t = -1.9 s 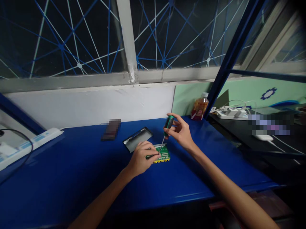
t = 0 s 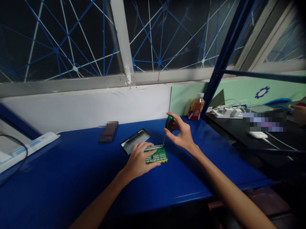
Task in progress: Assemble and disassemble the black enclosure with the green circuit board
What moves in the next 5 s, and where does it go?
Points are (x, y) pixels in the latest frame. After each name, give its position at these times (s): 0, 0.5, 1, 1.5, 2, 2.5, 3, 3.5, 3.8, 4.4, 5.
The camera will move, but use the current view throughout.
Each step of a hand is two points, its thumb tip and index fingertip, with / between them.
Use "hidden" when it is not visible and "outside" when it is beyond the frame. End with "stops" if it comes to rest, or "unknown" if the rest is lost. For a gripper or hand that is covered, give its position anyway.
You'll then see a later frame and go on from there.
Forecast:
green and black screwdriver: (167, 128) (164, 131) stops
left hand: (159, 164)/(159, 152) (159, 164)/(159, 152) (159, 158)/(159, 153) (162, 143)/(164, 143) stops
right hand: (167, 130)/(167, 114) (163, 133)/(162, 118) (160, 134)/(158, 119) (158, 135)/(160, 118) (161, 134)/(160, 116) stops

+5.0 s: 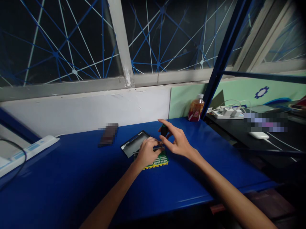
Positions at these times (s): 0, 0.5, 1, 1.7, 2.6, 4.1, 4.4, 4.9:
green and black screwdriver: (163, 134) (162, 134) (162, 134) (162, 133) (175, 126) (172, 125) (172, 124) (161, 123)
left hand: (163, 147)/(164, 147) (162, 147)/(164, 147) (162, 146)/(166, 147) (162, 146)/(165, 147) (163, 149)/(166, 148) (164, 147)/(165, 150) (162, 146)/(163, 149) (154, 146)/(154, 140)
right hand: (163, 138)/(159, 120) (163, 138)/(159, 120) (161, 137)/(159, 122) (160, 136)/(160, 120) (175, 126)/(173, 114) (170, 124)/(174, 111) (170, 125)/(174, 110) (158, 126)/(162, 110)

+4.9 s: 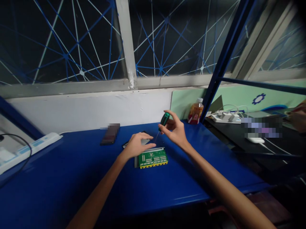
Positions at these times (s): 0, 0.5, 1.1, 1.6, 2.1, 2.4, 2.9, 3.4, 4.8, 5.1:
green and black screwdriver: (163, 124) (143, 134) (141, 136) (141, 135) (141, 136) (140, 136) (142, 135) stops
left hand: (155, 146)/(155, 140) (144, 149)/(146, 149) (143, 150)/(146, 150) (144, 149)/(144, 151) stops
right hand: (160, 126)/(163, 112) (142, 138)/(140, 123) (142, 140)/(138, 125) (140, 143)/(138, 124) (140, 143)/(137, 124) (142, 144)/(137, 124) (140, 143)/(139, 123) (141, 143)/(139, 124) stops

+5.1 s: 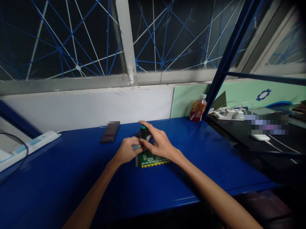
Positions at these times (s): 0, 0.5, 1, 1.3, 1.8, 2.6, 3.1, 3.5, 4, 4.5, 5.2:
green and black screwdriver: (143, 135) (145, 136) (144, 135) (144, 135) (142, 135) (141, 135) (140, 135) (155, 123) (177, 139) stops
green circuit board on black base: (153, 157) (154, 158) (154, 158) (154, 158) (153, 158) (154, 158) (153, 158) (154, 157) (156, 156) (153, 148) (147, 139)
left hand: (145, 147)/(145, 149) (145, 147)/(143, 152) (145, 146)/(143, 152) (145, 147)/(145, 151) (145, 147)/(146, 150) (144, 147)/(145, 152) (143, 147)/(144, 152) (148, 152)/(150, 148) (156, 167)/(157, 154) (152, 150)/(154, 147) (146, 150)/(143, 135)
right hand: (144, 141)/(139, 122) (146, 142)/(140, 121) (146, 142)/(140, 121) (146, 141)/(140, 122) (145, 141)/(139, 123) (142, 141)/(140, 122) (141, 142)/(141, 122) (153, 127)/(159, 110) (173, 137)/(173, 130) (165, 145)/(164, 140) (156, 128)/(158, 132)

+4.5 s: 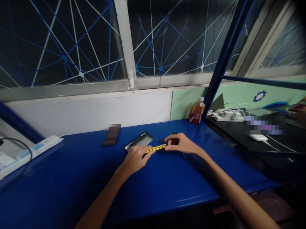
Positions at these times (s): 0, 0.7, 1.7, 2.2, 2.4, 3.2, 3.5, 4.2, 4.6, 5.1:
green circuit board on black base: (154, 150) (148, 141) (140, 144) (147, 152) (147, 152) (146, 152) (146, 153) (146, 153) (145, 153) (146, 150)
black enclosure cover: (139, 142) hidden (140, 147) (147, 153) (147, 153) (146, 154) (146, 155) (146, 155) (146, 155) (147, 152)
left hand: (153, 152)/(155, 149) (147, 152)/(144, 138) (136, 156)/(135, 145) (138, 165)/(140, 151) (138, 165)/(140, 151) (137, 167)/(139, 152) (136, 165)/(138, 152) (136, 166)/(138, 152) (137, 166)/(139, 151) (140, 163)/(140, 149)
right hand: (165, 147)/(165, 143) (157, 130)/(159, 135) (146, 148)/(149, 141) (155, 158)/(157, 143) (155, 158)/(157, 143) (156, 160)/(157, 146) (155, 160)/(157, 147) (155, 161)/(157, 148) (155, 161)/(156, 146) (155, 154)/(155, 142)

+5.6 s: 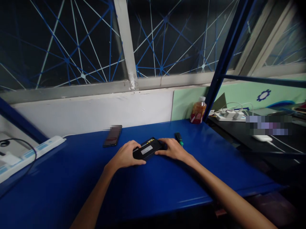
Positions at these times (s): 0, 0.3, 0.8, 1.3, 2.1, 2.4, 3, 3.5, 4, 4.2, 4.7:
green circuit board on black base: (148, 149) (148, 149) (153, 157) (153, 157) (155, 157) (154, 157) (153, 158) (153, 157) (152, 159) (152, 159) (147, 159)
black enclosure cover: (148, 152) (148, 151) (151, 160) (151, 160) (152, 160) (152, 161) (152, 161) (152, 160) (152, 160) (152, 161) (147, 161)
left hand: (144, 163)/(142, 150) (145, 162)/(141, 151) (145, 162)/(145, 144) unknown
right hand: (156, 153)/(157, 143) (155, 151)/(158, 142) (155, 144)/(157, 141) (154, 149)/(156, 143) (155, 148)/(156, 143) (154, 149)/(156, 144) (153, 150)/(154, 146) (152, 150)/(154, 145) (153, 149)/(154, 153) (153, 151)/(156, 156) (150, 159)/(154, 143)

